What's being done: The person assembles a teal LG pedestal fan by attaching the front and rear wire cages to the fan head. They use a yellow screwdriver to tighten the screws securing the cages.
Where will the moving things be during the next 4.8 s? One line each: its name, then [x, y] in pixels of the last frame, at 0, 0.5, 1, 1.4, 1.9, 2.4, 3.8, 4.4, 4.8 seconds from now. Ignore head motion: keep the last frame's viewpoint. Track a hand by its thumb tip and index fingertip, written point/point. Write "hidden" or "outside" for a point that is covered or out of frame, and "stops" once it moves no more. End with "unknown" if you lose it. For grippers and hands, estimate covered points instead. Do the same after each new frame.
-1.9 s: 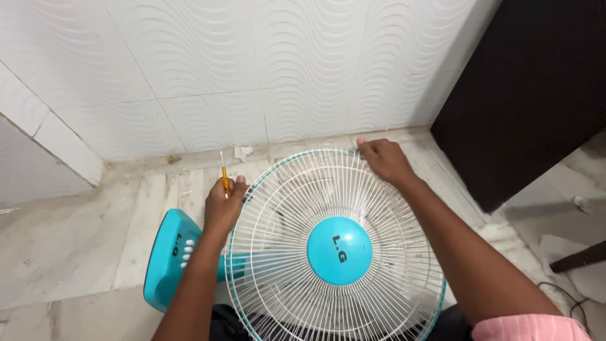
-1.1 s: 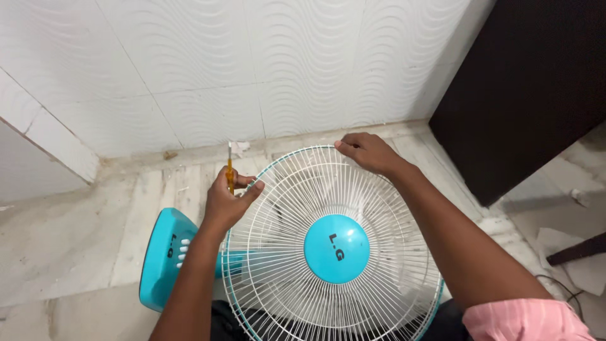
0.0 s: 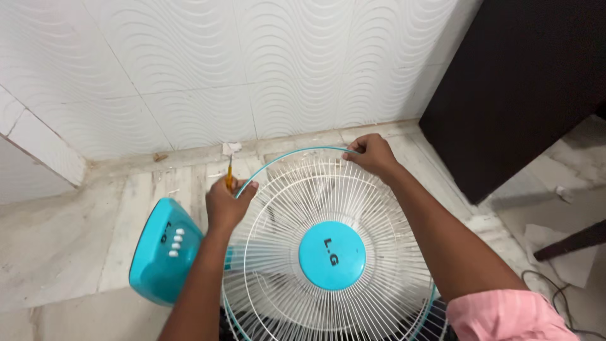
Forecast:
yellow screwdriver: [229, 172] [221, 185] [202, 199] [210, 189] [211, 182] [207, 187] [192, 213] [206, 213] [209, 212]
white front wire cage with teal LG cap: [332, 255] [332, 251] [330, 250] [330, 241] [330, 234] [328, 229] [325, 215] [324, 205] [325, 208]
teal cage rim ring: [329, 254] [327, 249] [329, 253] [328, 248] [326, 244] [325, 252] [325, 243] stops
teal LG fan body with rear cage: [227, 258] [228, 255] [231, 258] [230, 256] [230, 255] [234, 264] [238, 265] [243, 259] [243, 262]
left hand: [257, 182]/[236, 192] [249, 191]/[241, 178] [226, 197]/[214, 207] [234, 191]/[221, 201] [237, 184]/[223, 193] [238, 183]/[220, 195] [216, 206]/[214, 218] [221, 212]/[228, 209] [223, 208]/[229, 201]
right hand: [346, 157]/[352, 157] [408, 184]/[410, 180] [418, 217]/[423, 198] [412, 211]/[418, 193] [412, 208]/[415, 194] [406, 198]/[420, 189] [419, 214]/[412, 225] [432, 218]/[423, 205] [428, 221]/[424, 207]

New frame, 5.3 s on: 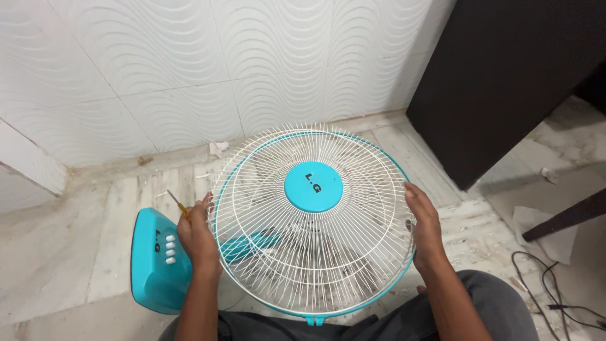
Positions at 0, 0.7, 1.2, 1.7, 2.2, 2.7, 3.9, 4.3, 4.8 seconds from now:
left hand: [198, 204]/[210, 196] [209, 203]/[199, 221] [216, 202]/[209, 204] [213, 207]/[211, 215] [217, 207]/[209, 221] stops
right hand: [410, 194]/[403, 184] [407, 195]/[402, 188] [399, 200]/[414, 191] [399, 202]/[408, 195] [410, 199]/[415, 184] [416, 202]/[416, 180] [414, 197]/[413, 183] [419, 202]/[414, 187] [420, 204]/[413, 187]

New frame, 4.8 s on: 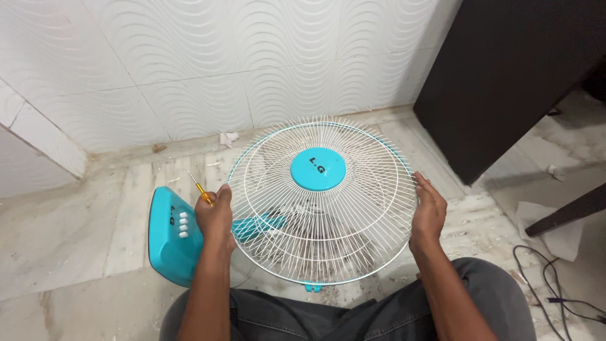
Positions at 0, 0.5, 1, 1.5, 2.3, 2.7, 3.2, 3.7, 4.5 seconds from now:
yellow screwdriver: [201, 189] [199, 190] [202, 189] [200, 200] [197, 203] [197, 206] [224, 248] [250, 274] [250, 276]
left hand: [226, 187]/[219, 200] [227, 189]/[215, 202] [225, 192]/[220, 206] [206, 190]/[221, 195] [205, 195]/[225, 196] [205, 198]/[224, 196] [233, 236]/[241, 229] [288, 275]/[264, 268] [291, 274]/[265, 256]
right hand: [421, 188]/[415, 173] [422, 189]/[415, 173] [418, 181]/[415, 169] [425, 175]/[411, 175] [407, 224]/[421, 210] [353, 277]/[405, 252] [350, 281]/[408, 250] [352, 282]/[407, 242] [358, 277]/[410, 241]

